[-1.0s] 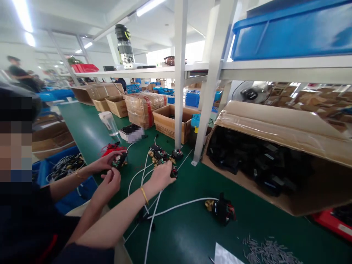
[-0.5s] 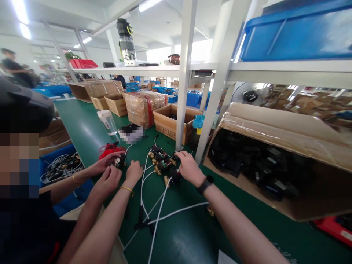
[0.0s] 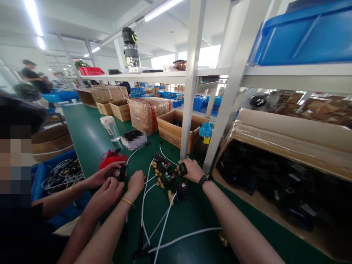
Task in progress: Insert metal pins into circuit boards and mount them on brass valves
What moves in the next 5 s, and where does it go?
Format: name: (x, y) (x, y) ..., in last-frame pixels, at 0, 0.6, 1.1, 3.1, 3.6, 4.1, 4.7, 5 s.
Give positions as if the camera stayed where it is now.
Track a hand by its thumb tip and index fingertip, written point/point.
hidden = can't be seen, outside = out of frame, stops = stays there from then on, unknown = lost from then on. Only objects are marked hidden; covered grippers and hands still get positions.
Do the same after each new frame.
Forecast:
black actuator with circuit board, brass valve and white cable: (224, 238) (224, 238) (224, 238) hidden hidden hidden outside outside
black actuator with brass valve and white cable: (181, 169) (199, 182) (233, 194) (207, 214) stops
left hand: (145, 176)/(144, 177) (144, 158)/(145, 156) (178, 255)/(181, 221) unknown
right hand: (185, 177)/(182, 165) (201, 196)/(196, 174) (233, 217)/(226, 190) unknown

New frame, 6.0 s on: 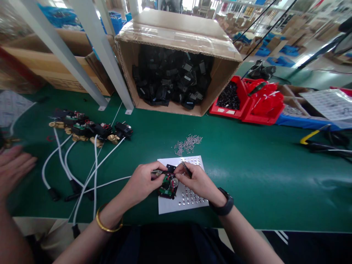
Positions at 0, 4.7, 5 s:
left hand: (165, 175)/(169, 173) (30, 133)/(26, 135) outside

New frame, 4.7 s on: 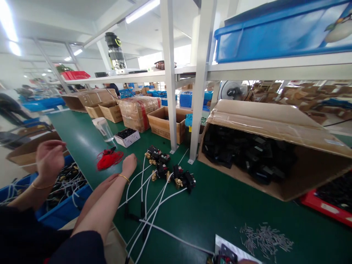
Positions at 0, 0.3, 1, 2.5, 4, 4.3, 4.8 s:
left hand: (139, 157)/(137, 157) (135, 145)/(132, 146) outside/(231, 250) outside outside outside outside

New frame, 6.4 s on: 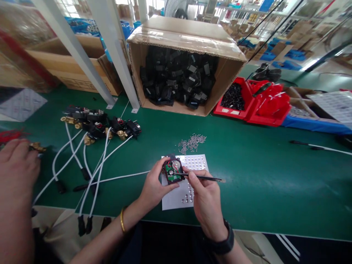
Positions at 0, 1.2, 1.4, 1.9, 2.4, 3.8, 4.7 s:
black actuator with circuit board, brass valve and white cable: (174, 170) (173, 169) (174, 167) (173, 165) (174, 168) (177, 166) (188, 165)
black tweezers: (201, 177) (200, 173) (203, 169) (232, 159) (253, 152) hidden hidden
black plastic cover: hidden hidden hidden (197, 97) (235, 151) hidden (188, 174)
left hand: (178, 185)/(169, 159) (179, 182)/(169, 157) (177, 180)/(171, 165) (172, 176)/(171, 165) (176, 176)/(169, 157) (182, 178)/(173, 152) (176, 177)/(187, 167)
right hand: (191, 174)/(190, 171) (190, 168)/(191, 170) (187, 172)/(188, 172) (193, 104)/(191, 103) (238, 153)/(242, 150) unknown

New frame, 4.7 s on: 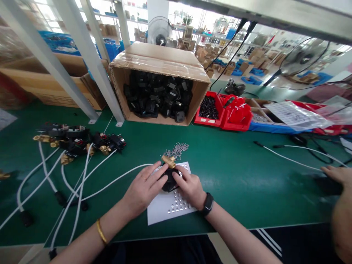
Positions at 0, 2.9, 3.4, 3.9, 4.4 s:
black actuator with circuit board, brass valve and white cable: (171, 175) (169, 187) (170, 190) stops
black tweezers: hidden (191, 179) (190, 181) (186, 186) (189, 192)
black plastic cover: (171, 183) (168, 194) (169, 198) stops
left hand: (159, 188)/(168, 177) (160, 189)/(155, 190) (161, 197)/(162, 197) (162, 198)/(161, 200) (149, 211)/(158, 202)
right hand: (176, 183)/(168, 176) (180, 180)/(181, 179) (184, 181)/(182, 182) (186, 186)/(180, 183) (188, 191)/(181, 186)

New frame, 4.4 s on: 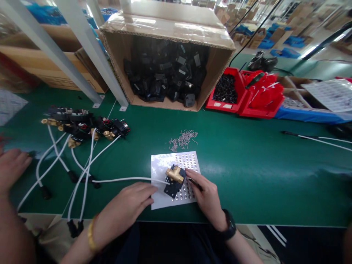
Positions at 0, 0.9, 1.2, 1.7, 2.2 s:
black tweezers: (195, 183) (213, 175) (188, 202) (184, 203) hidden
left hand: (151, 200)/(161, 192) (174, 136)/(170, 141) (159, 150)/(157, 151) (151, 175)/(145, 179) (168, 159)/(164, 160)
right hand: (193, 182)/(186, 176) (204, 178)/(199, 177) (186, 199)/(181, 199) (182, 198)/(176, 198) (181, 197)/(175, 197)

